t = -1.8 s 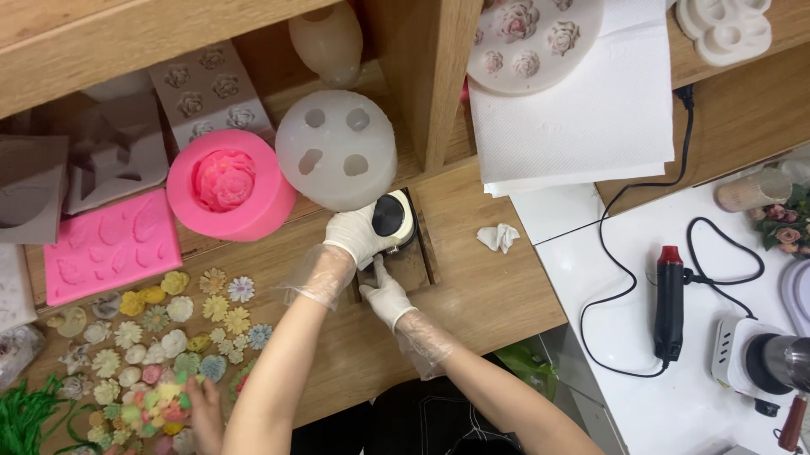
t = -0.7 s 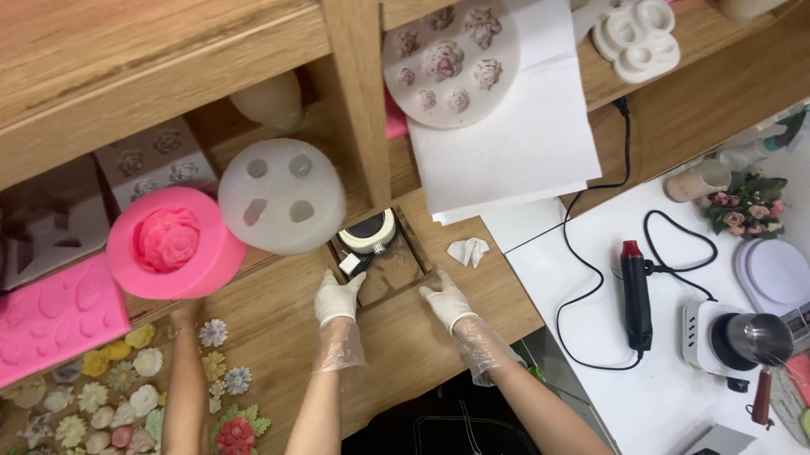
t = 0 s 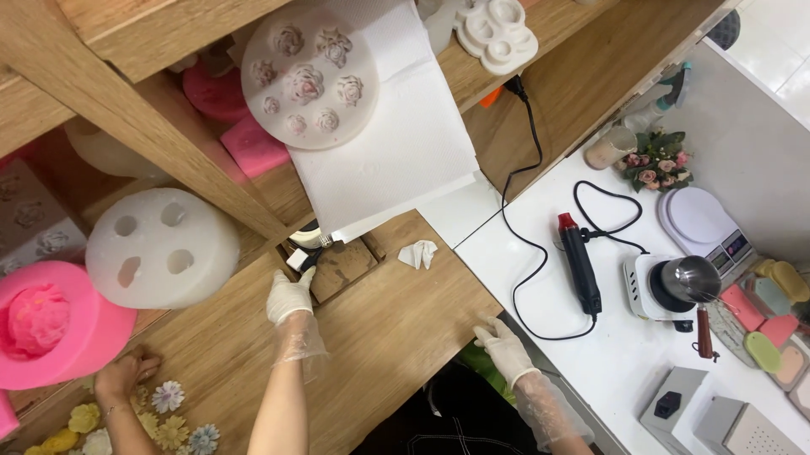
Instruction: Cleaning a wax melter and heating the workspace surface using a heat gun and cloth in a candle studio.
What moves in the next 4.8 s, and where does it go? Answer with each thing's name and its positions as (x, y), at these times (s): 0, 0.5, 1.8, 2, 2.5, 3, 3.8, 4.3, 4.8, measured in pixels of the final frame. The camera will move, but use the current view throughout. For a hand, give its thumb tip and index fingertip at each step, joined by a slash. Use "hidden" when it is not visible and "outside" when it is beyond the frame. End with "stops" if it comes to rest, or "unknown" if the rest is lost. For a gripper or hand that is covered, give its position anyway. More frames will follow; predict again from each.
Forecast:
wooden tray: (337, 264) (335, 265) (382, 265) stops
crumpled white cloth: (418, 254) (418, 254) (418, 254) (418, 254) (461, 298) (434, 292) (455, 274) (517, 342) (452, 316)
left hand: (313, 268)/(277, 272) (312, 275)/(285, 248) (345, 286)/(288, 249) (388, 299)/(354, 265) (471, 304)/(471, 302) (450, 294)/(446, 289) (469, 274)/(466, 270) (527, 348)/(531, 341) (463, 323)/(462, 311)
right hand: (478, 330)/(482, 316) (486, 361)/(485, 345) (524, 380)/(520, 365) (531, 370)/(524, 355) (610, 379)/(595, 364) (610, 373)/(593, 357) (606, 356)/(594, 341) (602, 295)/(631, 270) (592, 285)/(600, 273)

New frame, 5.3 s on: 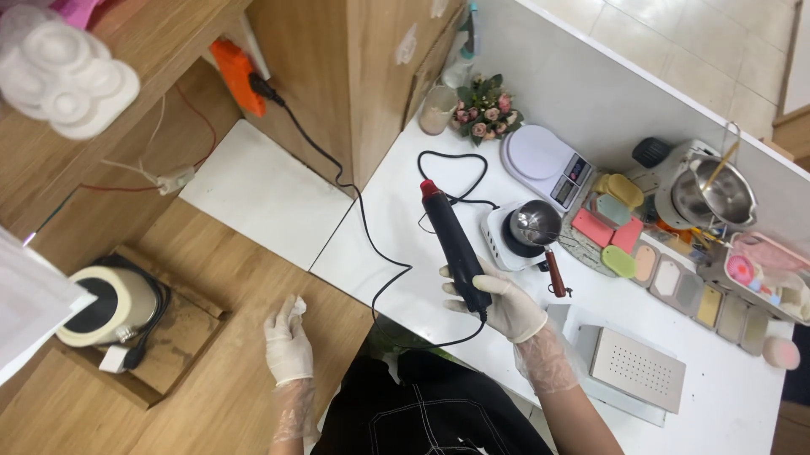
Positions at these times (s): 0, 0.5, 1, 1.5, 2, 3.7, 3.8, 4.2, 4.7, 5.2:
crumpled white cloth: (297, 307) (288, 291) (289, 278) (282, 278) (277, 282) hidden hidden (291, 295) stops
black heat gun with red nozzle: (454, 246) (461, 271) (378, 260) (350, 235) (346, 226) (333, 196) (333, 202) (338, 218) stops
left hand: (296, 318)/(289, 298) (286, 301)/(275, 280) (289, 294)/(288, 272) (283, 296)/(282, 271) (280, 296)/(278, 272) unknown
right hand: (476, 278)/(452, 259) (483, 310)/(471, 254) (380, 289)/(371, 242) (343, 258)/(337, 220) (328, 227)/(332, 209) (313, 186)/(321, 183) (311, 196)/(322, 189) (330, 210)/(330, 206) (332, 200)/(331, 199) (330, 195)/(330, 197)

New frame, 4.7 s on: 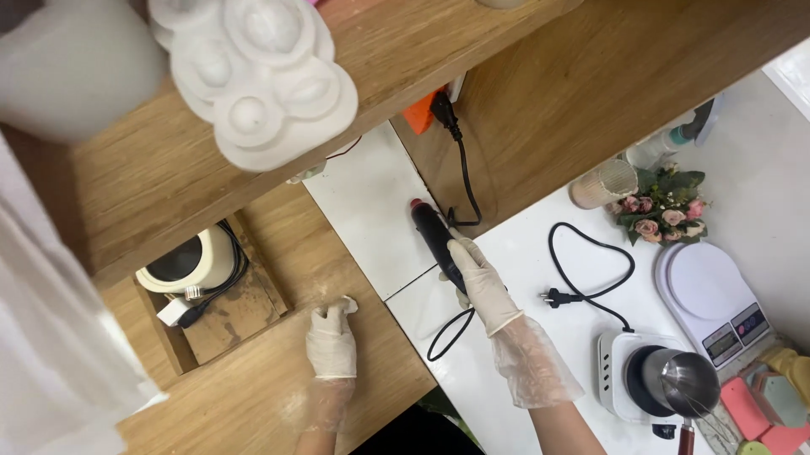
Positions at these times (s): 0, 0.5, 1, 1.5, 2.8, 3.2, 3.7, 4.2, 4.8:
black heat gun with red nozzle: (439, 244) (438, 241) (425, 244) (431, 243) (416, 251) (429, 287) (435, 299) (438, 323) (416, 340)
left hand: (342, 319)/(349, 306) (344, 311)/(339, 299) stops
right hand: (452, 243)/(445, 234) (452, 235)/(445, 229) (438, 237)/(427, 234) (434, 243)/(436, 232) (415, 253)/(420, 240) (433, 299)/(438, 277) (446, 310)/(447, 295) (446, 345)/(451, 321) (418, 368)/(424, 333)

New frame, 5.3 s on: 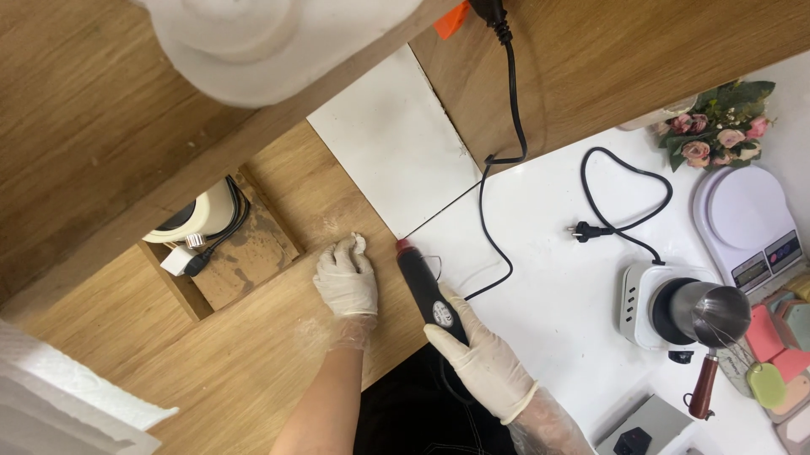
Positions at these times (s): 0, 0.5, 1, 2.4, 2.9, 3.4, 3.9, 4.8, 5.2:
black heat gun with red nozzle: (432, 297) (427, 297) (429, 287) (453, 275) (453, 278) (453, 277) (478, 255) (482, 240) (494, 228)
right hand: (428, 331)/(440, 283) (425, 333)/(442, 286) (422, 322)/(444, 282) (453, 309)/(466, 272) (453, 310)/(467, 279) (459, 308)/(466, 275) (484, 280)/(490, 252) (489, 260)/(494, 237) (497, 249)/(501, 226)

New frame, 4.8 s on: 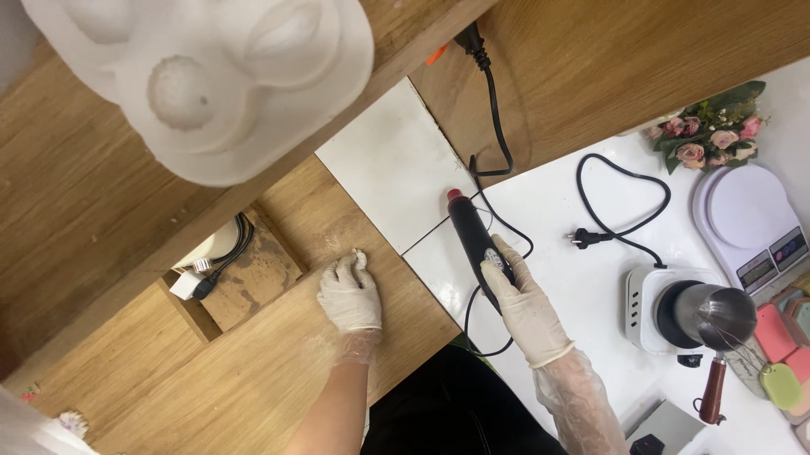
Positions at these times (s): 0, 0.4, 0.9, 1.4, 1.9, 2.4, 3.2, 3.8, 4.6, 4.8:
black heat gun with red nozzle: (478, 245) (489, 233) (471, 248) (478, 242) (451, 256) (411, 243) (399, 242) (406, 225) (411, 217) (418, 210)
right hand: (486, 265)/(490, 242) (493, 254)/(497, 231) (485, 264)/(484, 242) (484, 264)/(488, 242) (471, 271)/(459, 245) (417, 262)/(409, 243) (410, 257)/(397, 242) (416, 230)/(405, 217) (420, 223)/(410, 207) (421, 223)/(418, 205)

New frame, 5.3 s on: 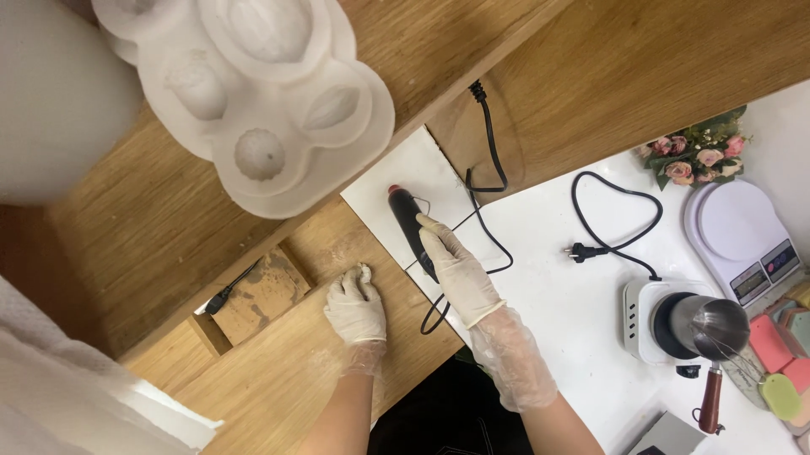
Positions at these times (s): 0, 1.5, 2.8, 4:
black heat gun with red nozzle: (413, 230) (446, 211) (374, 211) (361, 194)
right hand: (425, 236)/(415, 222) (452, 223)/(448, 205) (382, 209)/(376, 195) (350, 183)/(350, 163)

